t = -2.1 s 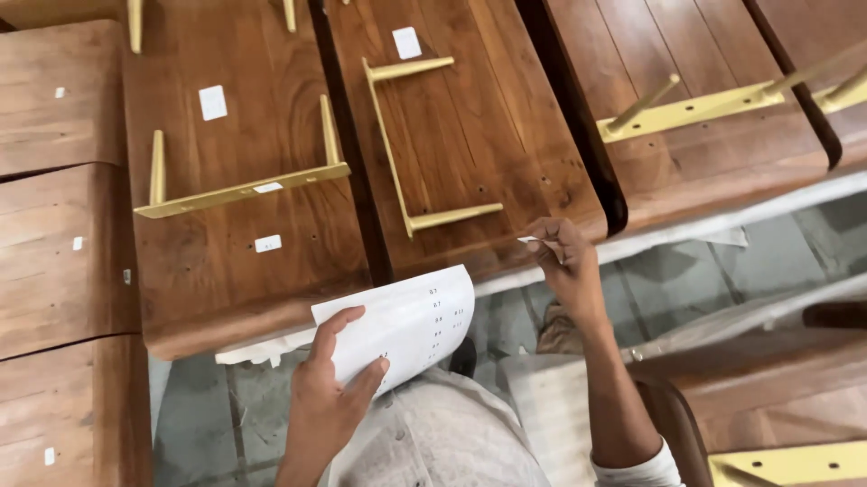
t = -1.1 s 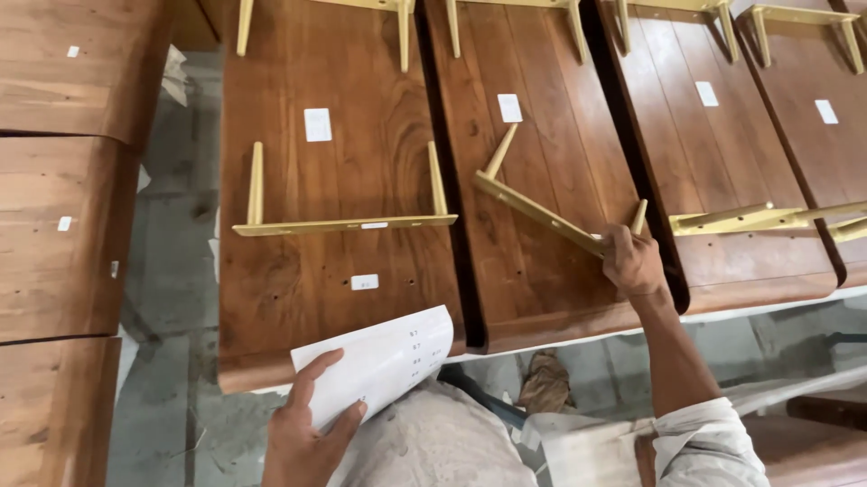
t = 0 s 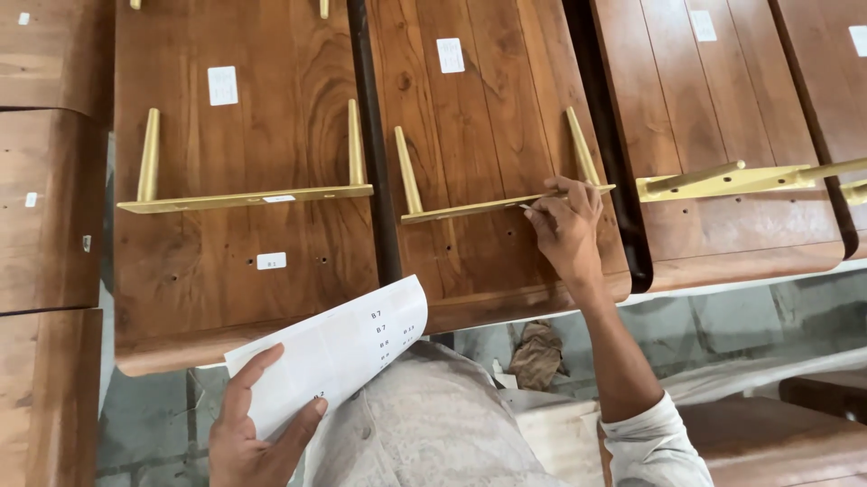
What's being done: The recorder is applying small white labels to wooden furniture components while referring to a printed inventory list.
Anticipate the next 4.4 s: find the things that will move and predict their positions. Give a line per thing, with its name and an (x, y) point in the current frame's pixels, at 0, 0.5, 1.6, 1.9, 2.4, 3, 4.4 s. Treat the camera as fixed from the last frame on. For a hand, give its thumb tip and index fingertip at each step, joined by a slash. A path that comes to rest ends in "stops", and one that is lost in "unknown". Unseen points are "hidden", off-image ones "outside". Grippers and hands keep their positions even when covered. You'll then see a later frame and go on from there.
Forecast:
white printed label sheet: (332, 354) (328, 362) (344, 364) (349, 366) (346, 353) (359, 358) (337, 361)
gold metal two-leg bracket: (504, 204) (502, 202) (503, 193) (504, 195) (508, 187) (488, 204) (493, 195)
small white label: (526, 207) hidden (523, 198) (523, 200) (528, 186) (509, 208) (519, 193)
left hand: (319, 403)/(280, 350) (314, 412)/(279, 356) (328, 416)/(297, 362) (331, 414)/(301, 360) (328, 413)/(298, 353) (335, 407)/(311, 347) (299, 412)/(277, 348)
right hand: (528, 213)/(533, 208) (526, 204)/(537, 203) (544, 212)/(530, 195) (529, 209)/(529, 200) (540, 200)/(529, 180) (513, 204)/(518, 197) (491, 265)/(504, 233)

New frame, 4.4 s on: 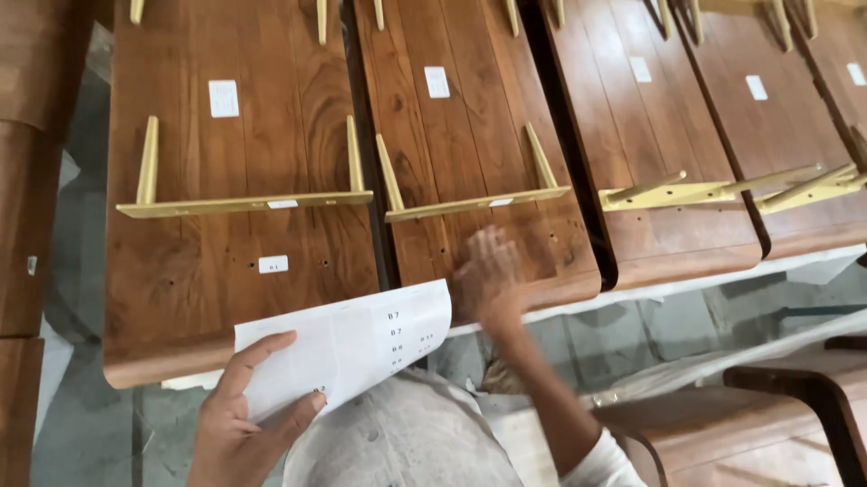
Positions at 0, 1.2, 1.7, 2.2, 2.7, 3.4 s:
white printed label sheet: (349, 346) (381, 299) (368, 309) (353, 318) stops
left hand: (315, 397)/(289, 337) (377, 356)/(352, 302) (351, 362)/(317, 312) (339, 372)/(302, 323) stops
right hand: (475, 265)/(486, 234) (419, 338)/(411, 324) (524, 229)/(520, 225) (520, 222)/(520, 221) (518, 226)/(527, 217) (522, 223)/(533, 227)

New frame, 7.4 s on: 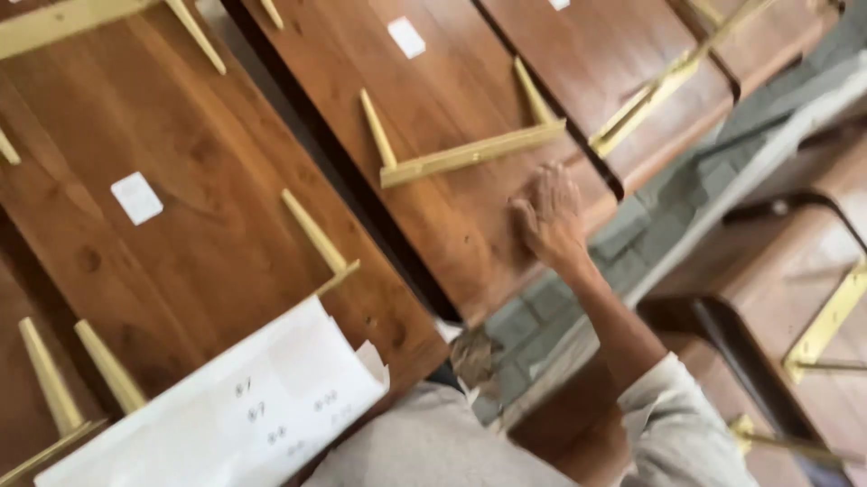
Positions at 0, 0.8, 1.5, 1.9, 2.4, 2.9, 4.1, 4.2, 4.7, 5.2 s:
white printed label sheet: hidden (267, 375) (409, 236) (389, 219) (510, 181) (445, 283) (395, 344) stops
gold metal two-leg bracket: (474, 153) (474, 153) (474, 153) (474, 153) (474, 153) (491, 159) (476, 161) stops
small white label: hidden hidden hidden hidden hidden (531, 166) (459, 171) (456, 169) (458, 159) (457, 161)
right hand: (487, 232)/(501, 187) (522, 245)/(521, 202) (492, 212)/(501, 112) (464, 224)/(451, 196) (548, 203)/(543, 183) (535, 168)/(533, 158) (459, 169)/(471, 163) (456, 166)/(476, 153) (467, 161)/(456, 144) (446, 163)/(463, 157)

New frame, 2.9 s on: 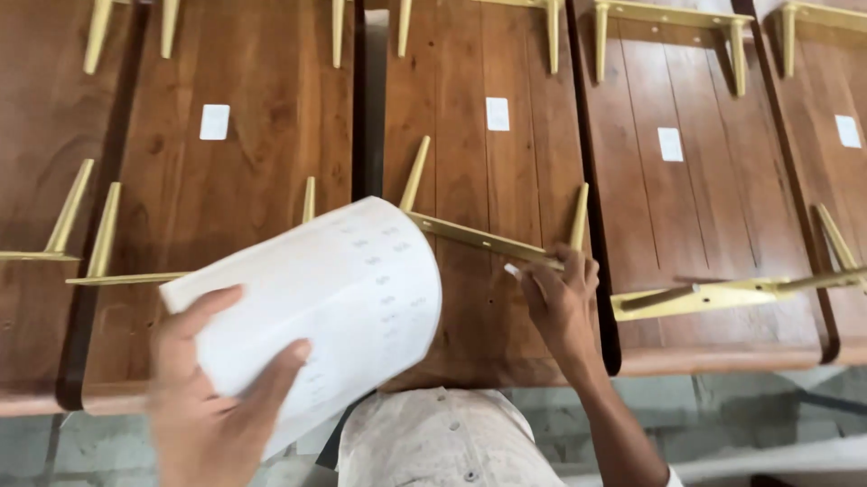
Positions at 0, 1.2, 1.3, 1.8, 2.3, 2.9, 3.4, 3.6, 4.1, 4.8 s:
white printed label sheet: (318, 311) (257, 333) (260, 334) (260, 338) (258, 336) (308, 327) (339, 320) (335, 322) (349, 313) (334, 307)
gold metal two-leg bracket: (499, 245) (482, 239) (483, 236) (490, 233) stops
small white label: (512, 271) (462, 235) (462, 232) (473, 226) (472, 226) (463, 231) stops
left hand: (301, 349)/(236, 295) (234, 367)/(178, 317) (236, 370)/(178, 320) (233, 377)/(176, 328) (236, 380)/(182, 329) (268, 367)/(233, 331) (301, 367)/(283, 319) (312, 357)/(297, 314) (347, 365)/(331, 336) (311, 350)/(284, 310)
right hand: (524, 277)/(526, 266) (462, 235)/(475, 237) (463, 232)/(486, 231) (480, 234)/(478, 214) (461, 225)/(477, 228) (477, 241)/(471, 203) (468, 313)/(428, 303) (435, 334)/(414, 319) (363, 354)/(354, 329) (393, 341)/(384, 310)

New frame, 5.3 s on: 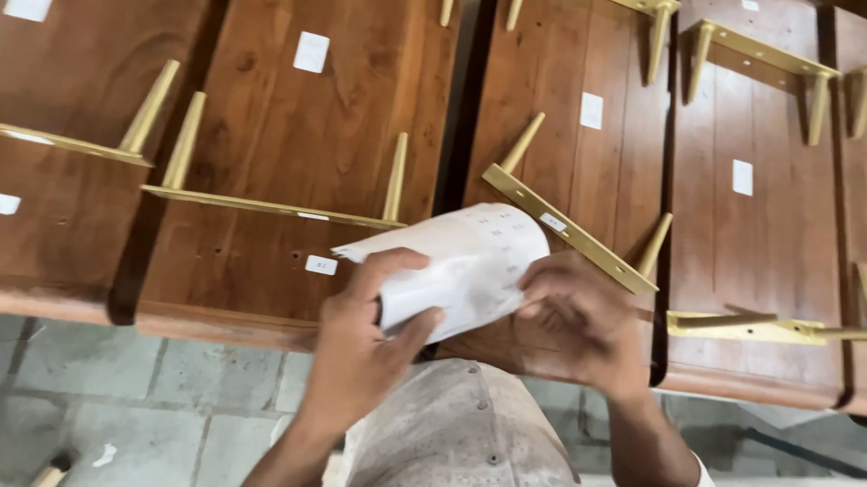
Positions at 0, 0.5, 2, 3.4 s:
white printed label sheet: (458, 271) (364, 271) (357, 270) (380, 261)
small white label: hidden (546, 294) (575, 303) (567, 302)
left hand: (439, 314)/(424, 266) (341, 316)/(296, 269) (331, 307)/(290, 259) (350, 307)/(318, 257)
right hand: (528, 308)/(531, 294) (558, 294)/(557, 294) (588, 298)/(606, 303) (585, 302)/(589, 307)

